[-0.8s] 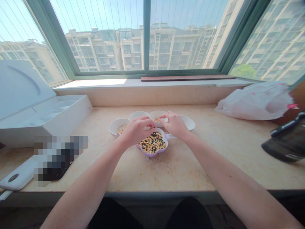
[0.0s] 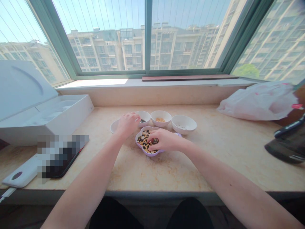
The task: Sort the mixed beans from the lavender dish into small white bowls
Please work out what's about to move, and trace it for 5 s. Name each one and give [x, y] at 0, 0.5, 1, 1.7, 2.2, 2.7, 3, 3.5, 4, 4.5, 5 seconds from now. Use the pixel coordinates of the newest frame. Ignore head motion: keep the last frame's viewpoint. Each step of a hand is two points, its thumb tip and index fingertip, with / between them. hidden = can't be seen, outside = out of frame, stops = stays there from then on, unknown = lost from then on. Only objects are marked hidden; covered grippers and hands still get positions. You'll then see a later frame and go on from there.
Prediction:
yellow soybean: hidden [149, 144] [149, 130] [165, 116] hidden hidden hidden hidden hidden hidden hidden
yellow soybean: hidden hidden hidden hidden hidden [158, 128] [153, 120] [153, 122] [154, 122] [164, 117] hidden
left hand: [139, 119]/[140, 122] [138, 120]/[139, 122] [146, 124]/[146, 127] [159, 147]/[157, 147] [158, 144]/[158, 149] [158, 129]/[158, 132] [155, 120]/[154, 123] [151, 119]/[153, 121] [153, 122]/[158, 123] [157, 142]/[158, 141] [156, 146]/[156, 148]
right hand: [148, 150]/[150, 149] [150, 145]/[150, 147] [149, 133]/[149, 135] [165, 117]/[163, 118] [168, 115]/[166, 116] [163, 118]/[161, 119] [159, 120]/[157, 122] [154, 120]/[155, 127] [154, 123]/[154, 126] [162, 117]/[162, 120] [159, 122]/[163, 129]

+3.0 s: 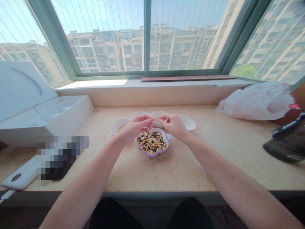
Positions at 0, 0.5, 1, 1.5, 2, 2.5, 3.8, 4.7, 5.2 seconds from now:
yellow soybean: [153, 121] [152, 122] [154, 123] [164, 117] hidden hidden hidden hidden hidden
small white bean: hidden hidden hidden hidden hidden hidden [155, 123] [174, 116] hidden
left hand: [155, 121]/[153, 124] [150, 120]/[152, 122] [153, 123]/[157, 123] [156, 143]/[157, 142] [156, 146]/[156, 149] unknown
right hand: [159, 121]/[157, 123] [154, 121]/[154, 127] [153, 124]/[153, 127] [162, 118]/[161, 120] [159, 123]/[163, 130] [160, 124]/[165, 132] [156, 119]/[156, 127] [175, 116]/[175, 120] [179, 125]/[177, 125]

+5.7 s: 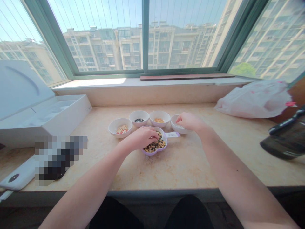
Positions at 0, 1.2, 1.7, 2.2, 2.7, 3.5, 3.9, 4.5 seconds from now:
small white bean: hidden hidden hidden hidden hidden [156, 125] [165, 118] [178, 119]
left hand: [157, 140]/[157, 144] [150, 139]/[147, 144] [150, 137]/[151, 140] [153, 139]/[151, 144] unknown
right hand: [177, 125]/[177, 126] [160, 136]/[157, 136] [161, 135]/[157, 137] [162, 134]/[161, 137] [160, 134]/[160, 136] [152, 123]/[163, 130] [165, 114]/[170, 122] [181, 121]/[179, 123]

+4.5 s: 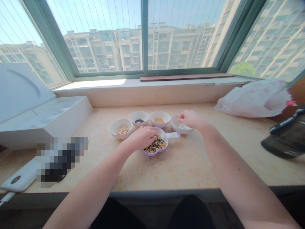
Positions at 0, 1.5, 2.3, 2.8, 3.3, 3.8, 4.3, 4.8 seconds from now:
black bean: hidden [152, 123] [139, 109] [139, 114] hidden hidden hidden hidden
left hand: [154, 137]/[156, 141] [150, 123]/[148, 127] [139, 107]/[140, 112] [139, 116]/[139, 118] [138, 119]/[139, 120] [140, 121]/[142, 123] [143, 123]/[144, 123] [143, 123]/[145, 124]
right hand: [181, 121]/[180, 123] [171, 118]/[172, 120] [154, 130]/[153, 132] [150, 144]/[148, 141] [150, 144]/[150, 144] stops

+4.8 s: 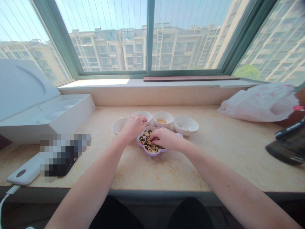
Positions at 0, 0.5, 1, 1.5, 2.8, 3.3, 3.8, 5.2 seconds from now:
black bean: hidden [151, 140] [155, 129] [156, 121] [142, 118] hidden hidden hidden
left hand: [145, 123]/[147, 124] [145, 122]/[147, 123] [146, 122]/[148, 124] [158, 120]/[161, 121] [141, 118]/[140, 121] [140, 117]/[141, 120] [151, 119]/[155, 117] [141, 117]/[142, 116]
right hand: [153, 142]/[152, 146] [154, 141]/[151, 144] [154, 127]/[151, 126] [155, 121]/[154, 119] [158, 136]/[154, 140] [158, 137]/[156, 140] [154, 124]/[156, 128] [147, 146]/[147, 139]

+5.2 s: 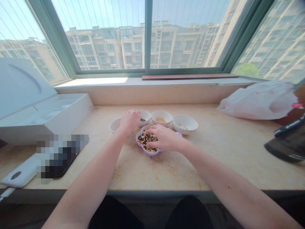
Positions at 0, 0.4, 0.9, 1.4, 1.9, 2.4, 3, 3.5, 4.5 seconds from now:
yellow soybean: hidden hidden hidden [151, 146] [153, 125] [163, 112] hidden hidden hidden
small bean: hidden hidden hidden hidden hidden hidden hidden [160, 140] [155, 122]
left hand: [140, 116]/[141, 115] [142, 117]/[144, 117] [146, 122]/[148, 123] [148, 124]/[151, 126] [148, 127]/[148, 133] unknown
right hand: [146, 145]/[146, 139] [148, 144]/[148, 141] [151, 151]/[158, 148] [150, 147]/[152, 148] [154, 122]/[155, 131] [162, 112]/[163, 114] [167, 115]/[162, 114] [167, 115]/[164, 113] [155, 122]/[157, 128]

